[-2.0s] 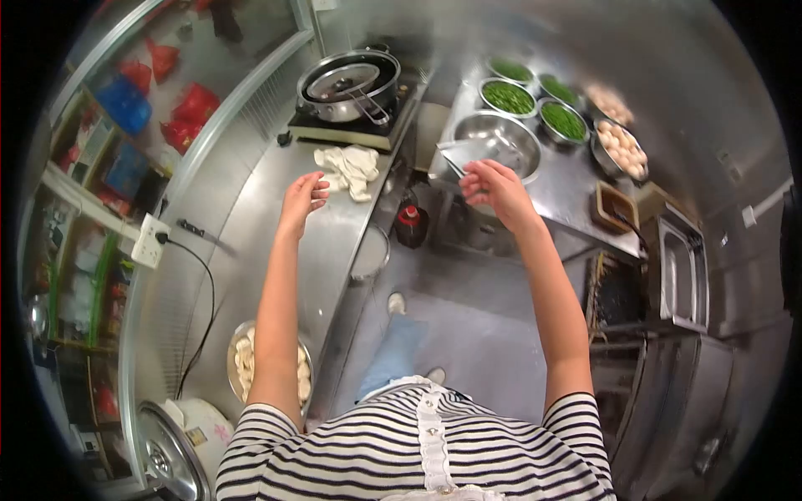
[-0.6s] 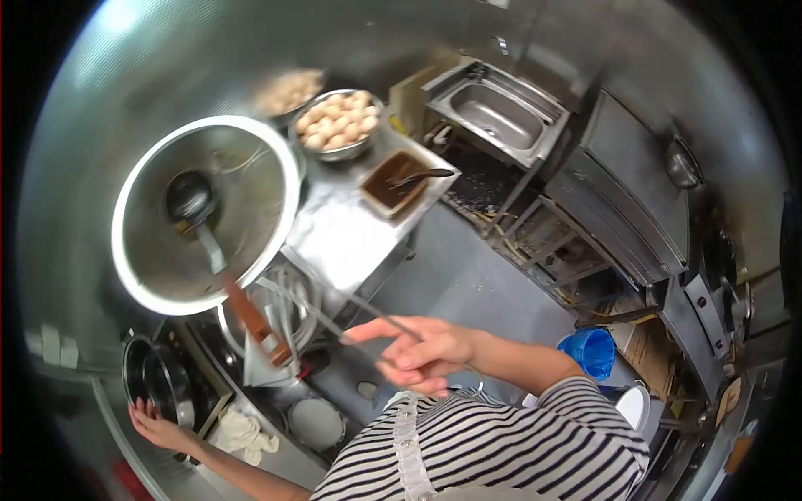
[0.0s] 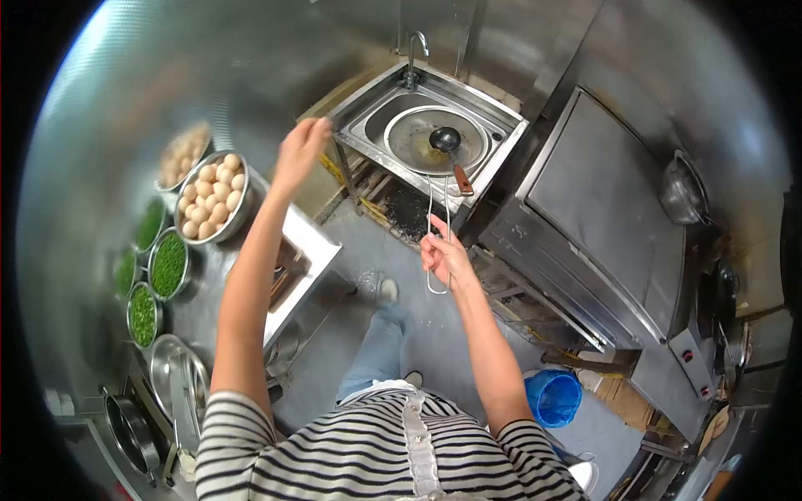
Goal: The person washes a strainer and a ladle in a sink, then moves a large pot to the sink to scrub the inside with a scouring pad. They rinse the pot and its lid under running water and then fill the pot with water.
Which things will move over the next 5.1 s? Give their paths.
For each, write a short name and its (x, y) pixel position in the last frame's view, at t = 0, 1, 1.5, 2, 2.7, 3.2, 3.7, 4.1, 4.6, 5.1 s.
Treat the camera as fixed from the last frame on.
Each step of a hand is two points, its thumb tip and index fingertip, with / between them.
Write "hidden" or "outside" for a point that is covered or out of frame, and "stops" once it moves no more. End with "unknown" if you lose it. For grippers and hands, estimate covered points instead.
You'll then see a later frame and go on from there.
wire mesh strainer: (436, 140) (420, 76) (420, 76) (420, 76) (420, 76) (430, 110) (426, 106) (427, 124) (431, 92) (416, 115)
ladle with wooden handle: (454, 158) (425, 114) hidden hidden (412, 76) (411, 79) (384, 87) (383, 112) (389, 117) (386, 102)
left hand: (325, 122)/(327, 128) (399, 79)/(403, 89) (439, 99)/(441, 101) (433, 115)/(432, 124) (430, 102)/(433, 102) (413, 105)/(416, 109) (384, 115)/(386, 117) (390, 138)/(393, 143) (386, 147)/(388, 146) (380, 143)/(378, 141)
right hand: (432, 235)/(430, 218) (427, 94)/(422, 94) (427, 94)/(432, 103) (457, 152)/(462, 153) (418, 79)/(415, 88) (428, 153)/(425, 159) (433, 159)/(432, 159) (448, 164)/(457, 156) (442, 152)/(453, 145) (422, 161)/(433, 161)

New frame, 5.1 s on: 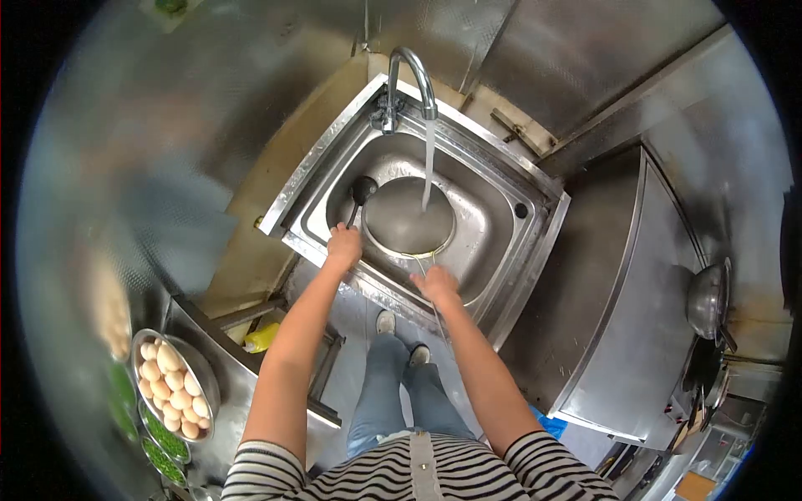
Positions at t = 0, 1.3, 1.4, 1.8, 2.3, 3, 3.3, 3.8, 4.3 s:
wire mesh strainer: (409, 218) (420, 203) (420, 203) (420, 203) (423, 197) (424, 200) (436, 191) (481, 235) (421, 254)
ladle with wooden handle: (356, 207) (388, 193) (388, 193) (388, 193) (388, 193) (388, 193) (390, 210) (404, 243) (311, 415)
left hand: (354, 243)/(350, 234) (405, 160)/(416, 162) (385, 156)/(395, 155) (444, 169)/(449, 174) (391, 135)/(374, 130) (340, 172)/(335, 167) (423, 235)/(416, 241) (390, 238)/(389, 250) (351, 274)/(361, 265)
right hand: (420, 279)/(434, 269) (412, 169)/(406, 171) (406, 161)/(401, 161) (446, 252)/(454, 248) (438, 286)/(452, 264) (447, 290)/(456, 269) (460, 302)/(471, 277) (473, 316)/(486, 286) (453, 295)/(465, 264)

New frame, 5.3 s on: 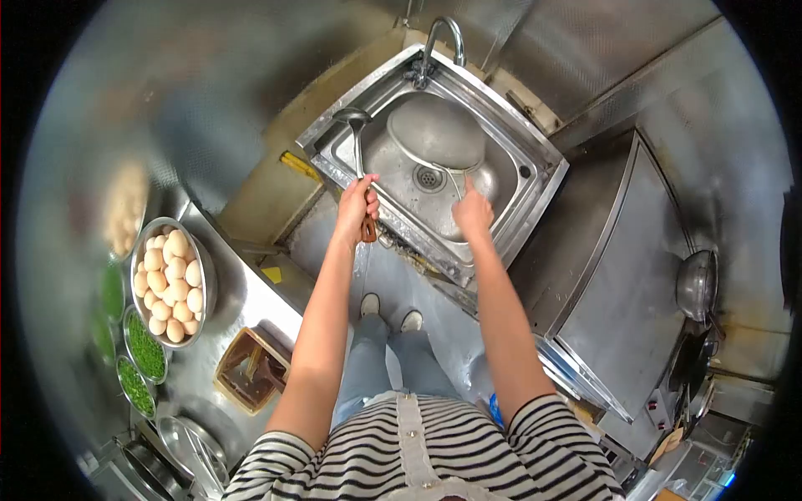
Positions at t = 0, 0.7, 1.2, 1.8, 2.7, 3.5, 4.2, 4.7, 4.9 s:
wire mesh strainer: (436, 133) (424, 162) (470, 171) (655, 421) hidden (487, 218) (423, 100) (415, 84) (424, 88)
ladle with wooden handle: (358, 157) (384, 180) (581, 381) outside outside (473, 324) (391, 161) (385, 163) (385, 167)
left hand: (369, 177)/(377, 180) (360, 186)/(369, 188) (363, 191)/(373, 190) (334, 230)/(354, 227) (416, 374)/(427, 365) (411, 250)/(410, 253) (392, 224)/(392, 225) (392, 225)/(395, 213) (387, 218)/(394, 214)
right hand: (462, 204)/(471, 177) (447, 211)/(449, 187) (449, 232)/(445, 213) (519, 458)/(498, 425) outside/(486, 483) (436, 213)/(432, 217) (399, 83)/(410, 71) (435, 88)/(432, 75) (431, 73)/(422, 60)

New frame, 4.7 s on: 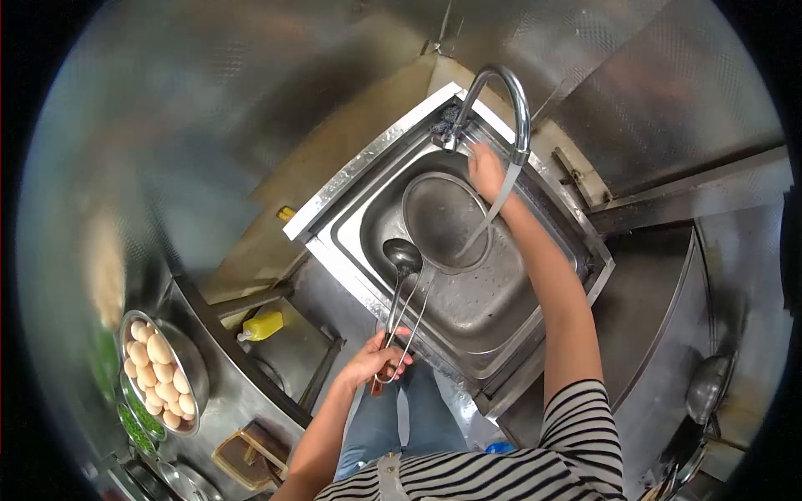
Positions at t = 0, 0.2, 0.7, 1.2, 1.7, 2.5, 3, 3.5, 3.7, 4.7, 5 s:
steel wool scouring pad: (447, 120) (451, 119) (439, 225) (463, 255) (443, 251) (465, 236) (463, 242) (461, 247) (425, 203) (440, 256) (433, 256)
left hand: (399, 352)/(405, 331) (395, 344)/(403, 333) (377, 320)/(389, 324) (378, 318)/(382, 335) (373, 317)/(377, 336) (376, 317)/(377, 338) (375, 318)/(375, 338) (376, 322)/(374, 342) (376, 320)/(374, 343) (382, 329)/(375, 348) (381, 326)/(375, 345)
right hand: (471, 156)/(469, 137) (467, 132)/(456, 111) (439, 217)/(442, 222) (457, 243)/(454, 240) (437, 258)/(440, 251) (452, 256)/(451, 250) (469, 228)/(464, 222) (464, 246)/(466, 242) (425, 224)/(422, 209) (443, 261)/(440, 257) (442, 260)/(428, 250)

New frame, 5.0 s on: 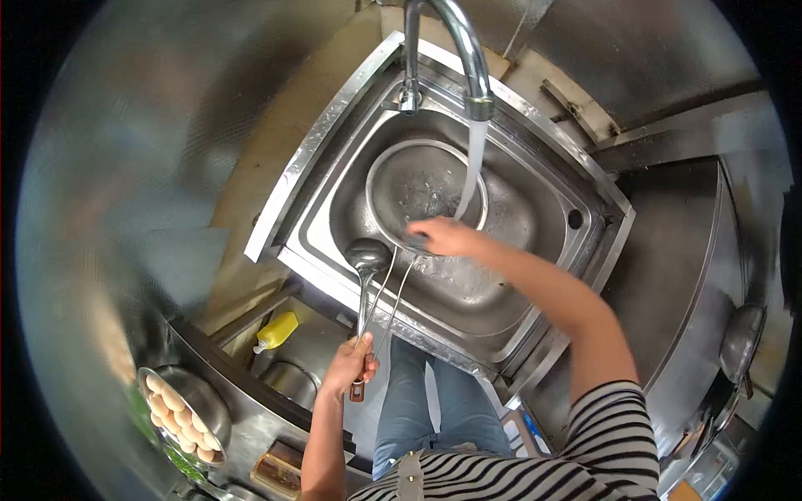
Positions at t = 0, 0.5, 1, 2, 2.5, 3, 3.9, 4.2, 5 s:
wire mesh strainer: (426, 197) (435, 205) (429, 201) (421, 202) (424, 210) (453, 241) (414, 242) (432, 222) outside
ladle with wooden handle: (363, 303) (369, 303) (362, 304) (362, 309) (389, 318) (368, 385) (298, 473) outside outside
steel wool scouring pad: (416, 239) hidden hidden (410, 72) hidden hidden hidden hidden hidden
left hand: (370, 333)/(368, 353) (374, 336)/(370, 356) (369, 337)/(368, 356) (372, 339)/(370, 358) (404, 339)/(410, 358) (386, 401)/(401, 403) (326, 489)/(343, 493) outside outside
right hand: (430, 239)/(411, 231) (431, 182)/(428, 178) (444, 198)/(444, 196) (402, 126)/(383, 114) (440, 256)/(445, 268) (464, 319)/(456, 286) (478, 336)/(478, 304) (501, 285)/(492, 265) outside

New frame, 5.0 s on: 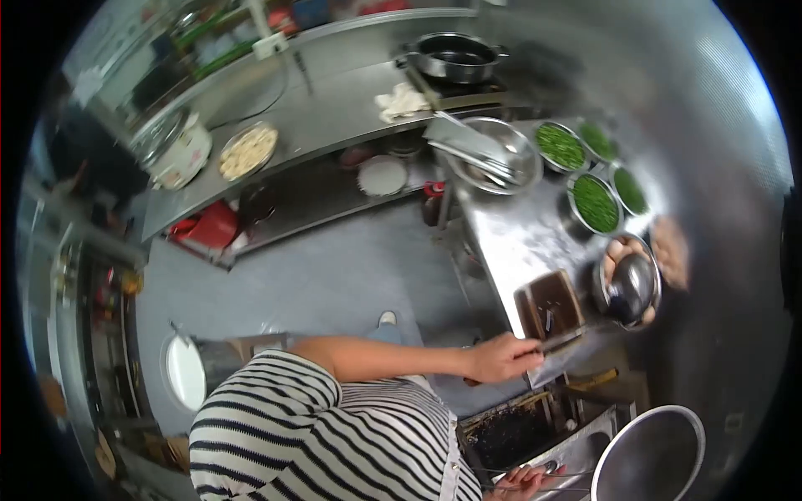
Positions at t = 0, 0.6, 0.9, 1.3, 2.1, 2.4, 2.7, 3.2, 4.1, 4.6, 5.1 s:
wire mesh strainer: (649, 458) (340, 199) (285, 229) (222, 235) (192, 211) hidden hidden hidden hidden hidden hidden
ladle with wooden handle: (579, 332) (222, 222) (201, 256) (179, 279) (211, 291) (198, 283) (164, 260) (140, 173) (176, 138) hidden hidden
left hand: (539, 359)/(529, 365) (266, 247)/(275, 254) (245, 272)/(253, 274) (222, 282)/(229, 283) (234, 288)/(237, 286) (223, 282)/(227, 281) (191, 267)/(195, 266) (156, 184)/(160, 186) (254, 114)/(254, 111) (417, 45)/(418, 52) (417, 27)/(413, 31)
right hand: (538, 477)/(535, 473) (394, 266)/(386, 258) (335, 232)/(332, 228) (255, 235)/(254, 230) (209, 218)/(209, 214) (200, 216)/(203, 216) (196, 227)/(206, 224) (269, 214)/(274, 213) (364, 216)/(368, 220) (396, 193)/(399, 199) (371, 249)/(368, 253)

